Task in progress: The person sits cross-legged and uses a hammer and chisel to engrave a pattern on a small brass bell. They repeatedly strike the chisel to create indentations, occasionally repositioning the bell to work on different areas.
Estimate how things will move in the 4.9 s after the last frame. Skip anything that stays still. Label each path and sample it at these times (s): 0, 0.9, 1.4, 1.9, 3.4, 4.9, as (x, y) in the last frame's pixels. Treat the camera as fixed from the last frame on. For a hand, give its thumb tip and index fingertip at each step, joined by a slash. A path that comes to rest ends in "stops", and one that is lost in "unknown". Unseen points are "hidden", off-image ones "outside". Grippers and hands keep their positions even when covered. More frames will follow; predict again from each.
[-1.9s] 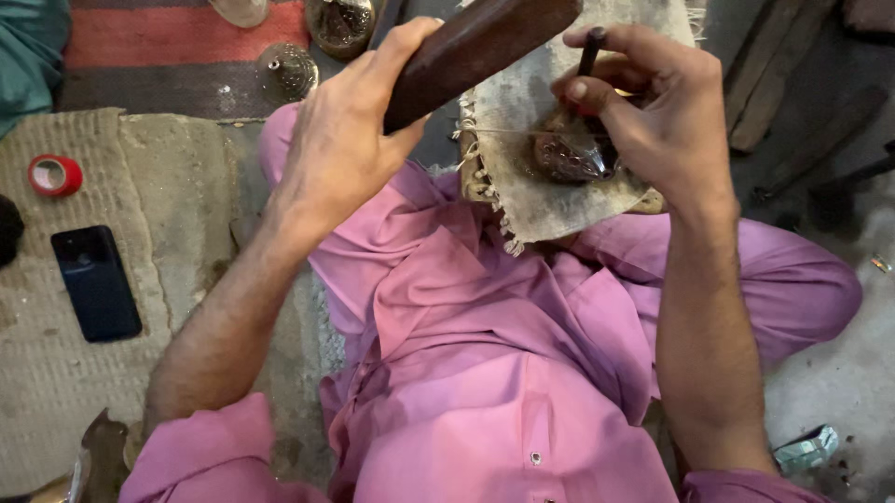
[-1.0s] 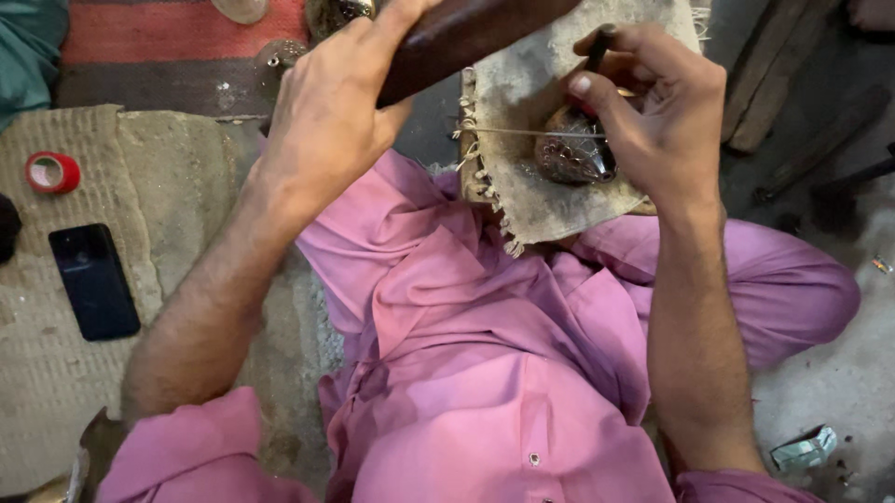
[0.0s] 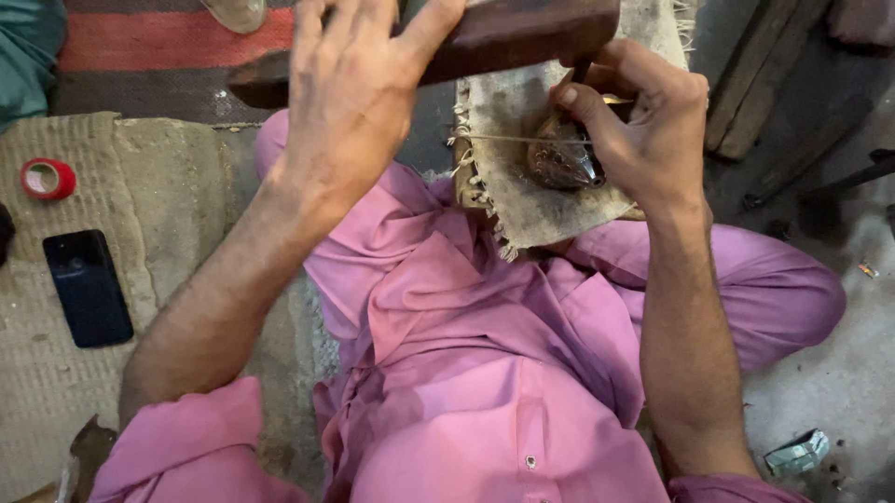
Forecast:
dark wooden mallet stick: (445, 49) (444, 38) (437, 40) (432, 41) (445, 13) (459, 35)
metal chisel with red tape: (575, 81) (578, 80) (598, 67) (589, 65) (590, 66) (625, 82)
left hand: (398, 54)/outside (437, 81)/outside (408, 88)/outside (435, 79)/outside (446, 46)/outside (445, 78)/outside
right hand: (569, 89)/(572, 68) (572, 90)/(570, 62) (582, 65)/(582, 38) (575, 75)/(581, 53) (578, 76)/(586, 48) (611, 79)/(623, 73)

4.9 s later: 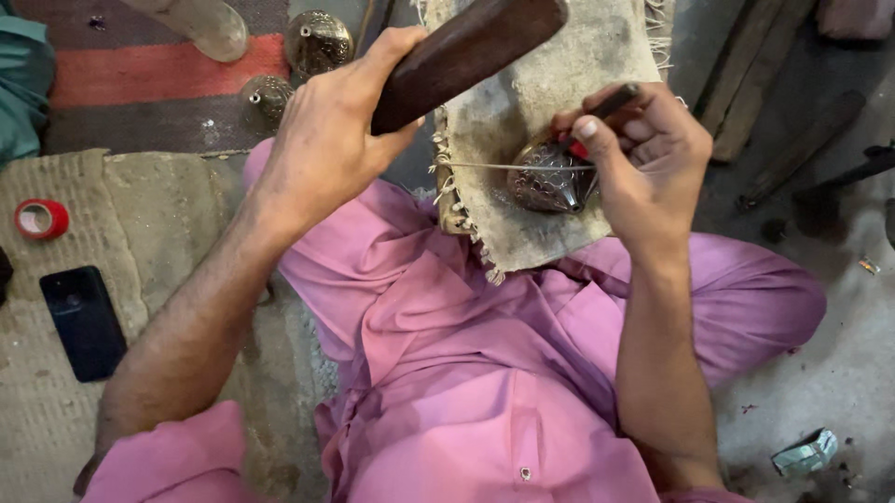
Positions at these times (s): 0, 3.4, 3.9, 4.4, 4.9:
dark wooden mallet stick: (427, 80) hidden (356, 196) (401, 187) (392, 145)
metal chisel with red tape: (596, 117) (597, 111) (553, 107) (529, 116) (530, 115)
right hand: (582, 114)/(593, 109) (596, 105)/(597, 86) (560, 123)/(547, 92) (534, 135)/(514, 105) (538, 134)/(521, 106)

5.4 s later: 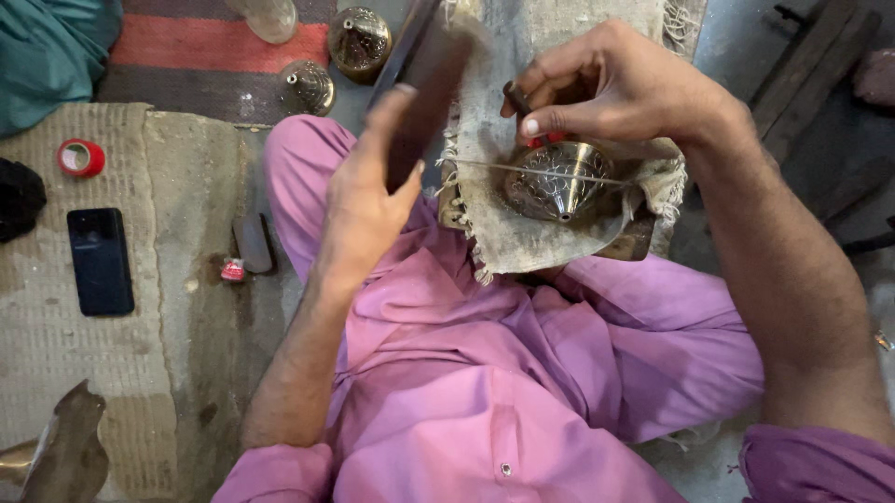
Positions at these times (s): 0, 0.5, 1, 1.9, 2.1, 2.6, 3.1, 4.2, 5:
dark wooden mallet stick: (415, 133) (415, 129) (397, 116) (419, 109) (402, 113) (418, 128) (427, 134) (463, 86) (469, 78)
metal chisel with red tape: (527, 115) (529, 115) (531, 114) (535, 109) (533, 106) (534, 114) (565, 105) stops
left hand: (417, 167)/(399, 87) (414, 164)/(395, 78) (418, 157)/(392, 74) (415, 156)/(400, 68) (426, 154)/(392, 71) (399, 166)/(390, 84) (434, 177)/(405, 110) (428, 135)/(439, 38) (431, 122)/(436, 33)
right hand: (531, 139)/(518, 111) (535, 135)/(521, 117) (539, 134)/(523, 117) (537, 123)/(524, 113) (533, 116)/(520, 110) (537, 123)/(529, 112) (561, 120)/(557, 98) stops

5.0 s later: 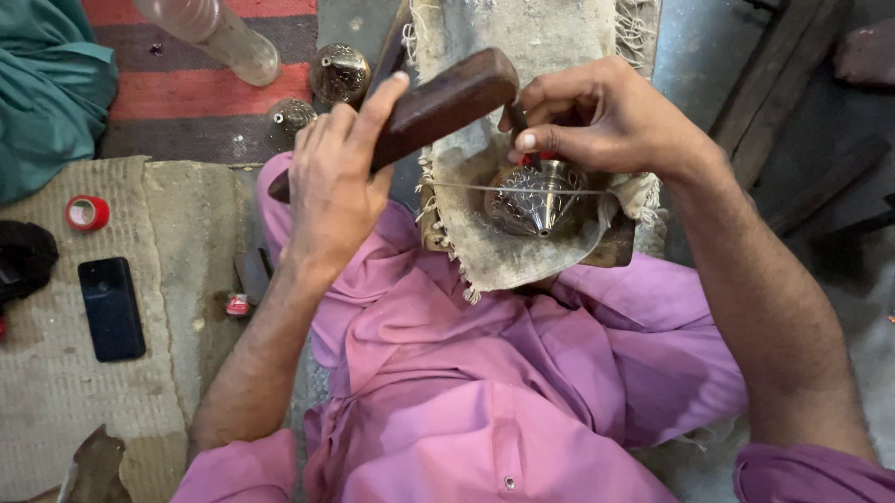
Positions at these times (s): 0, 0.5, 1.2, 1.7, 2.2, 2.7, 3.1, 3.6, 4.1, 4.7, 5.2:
dark wooden mallet stick: (413, 122) (380, 111) (381, 119) (402, 134) (390, 183) (355, 246) (355, 246) (355, 246) (371, 179) (329, 206) (268, 204)
metal chisel with red tape: (524, 133) (525, 129) (519, 127) (511, 136) (676, 169) (613, 225) (616, 240) (654, 213) (534, 168) (485, 174) (481, 174)
left hand: (398, 156)/(387, 78) (397, 147)/(380, 69) (401, 155)/(374, 71) (379, 177)/(389, 94) (396, 213)/(395, 143) (528, 254)/(594, 187) (568, 251)/(551, 178) (497, 180)/(478, 123) (396, 206)/(374, 149) (369, 222)/(342, 175) (329, 196)/(308, 139)
right hand: (523, 147)/(513, 129) (524, 143)/(512, 128) (517, 138)/(526, 135) (518, 150)/(503, 135) (674, 157)/(674, 150) (610, 220)/(607, 201) (615, 240)/(611, 224) (655, 208)/(666, 192) (528, 178)/(534, 159) (480, 175)/(480, 158) (474, 178)/(483, 161)

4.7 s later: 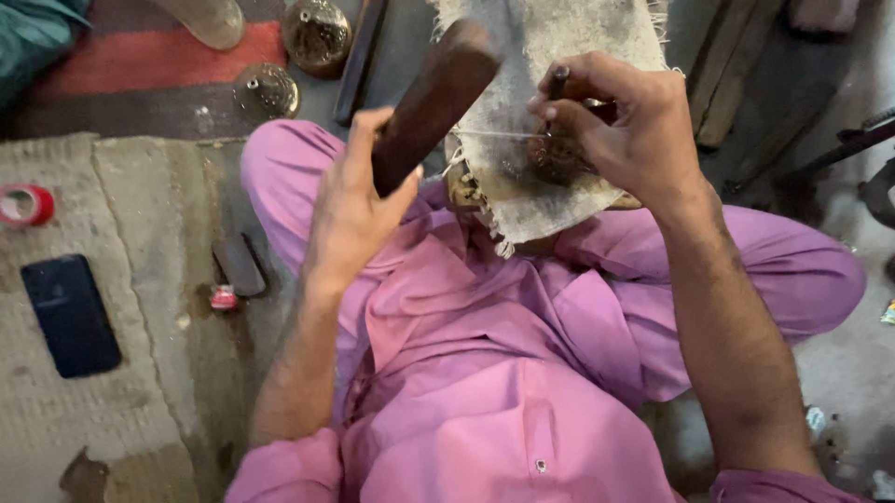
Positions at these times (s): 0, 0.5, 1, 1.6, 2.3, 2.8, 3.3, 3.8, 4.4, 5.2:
dark wooden mallet stick: (413, 133) (389, 111) (378, 121) (414, 105) (414, 107) (417, 102) (386, 120) (416, 79) (395, 88) (437, 73)
left hand: (418, 167)/(392, 113) (385, 135)/(388, 54) (399, 142)/(372, 60) (384, 120)/(404, 44) (402, 121)/(403, 36) (379, 112)/(405, 42) (448, 132)/(397, 77) (381, 112)/(399, 41) (422, 119)/(383, 32) (395, 102)/(417, 17)

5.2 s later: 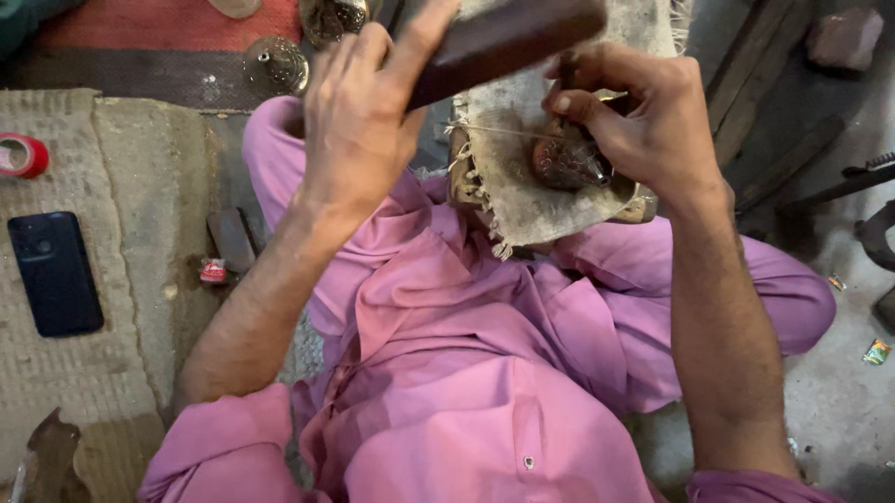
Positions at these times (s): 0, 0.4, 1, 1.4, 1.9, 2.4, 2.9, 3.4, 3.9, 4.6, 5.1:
dark wooden mallet stick: (454, 61) (453, 56) (434, 67) (383, 118) (445, 42) (431, 39) (448, 34) (465, 36) (441, 23) (357, 116) (345, 168)
metal chisel with red tape: (565, 87) (567, 87) (568, 88) (580, 73) (575, 76) (581, 74) (582, 73) (588, 73) (587, 70) (718, 85) (733, 149)
left hand: (407, 89)/(439, 3) (406, 86)/outside (397, 104)/(431, 12) (412, 150)/(381, 101) (409, 76)/outside (433, 74)/outside (431, 69)/outside (430, 66)/outside (429, 66)/outside (377, 156)/(346, 84) (368, 200)/(342, 168)
right hand: (557, 96)/(564, 81) (560, 98)/(566, 79) (563, 96)/(566, 78) (573, 88)/(572, 56) (568, 92)/(571, 60) (572, 81)/(579, 55) (574, 81)/(579, 50) (579, 80)/(582, 52) (581, 81)/(581, 54) (716, 75)/(722, 68) (740, 137)/(756, 124)

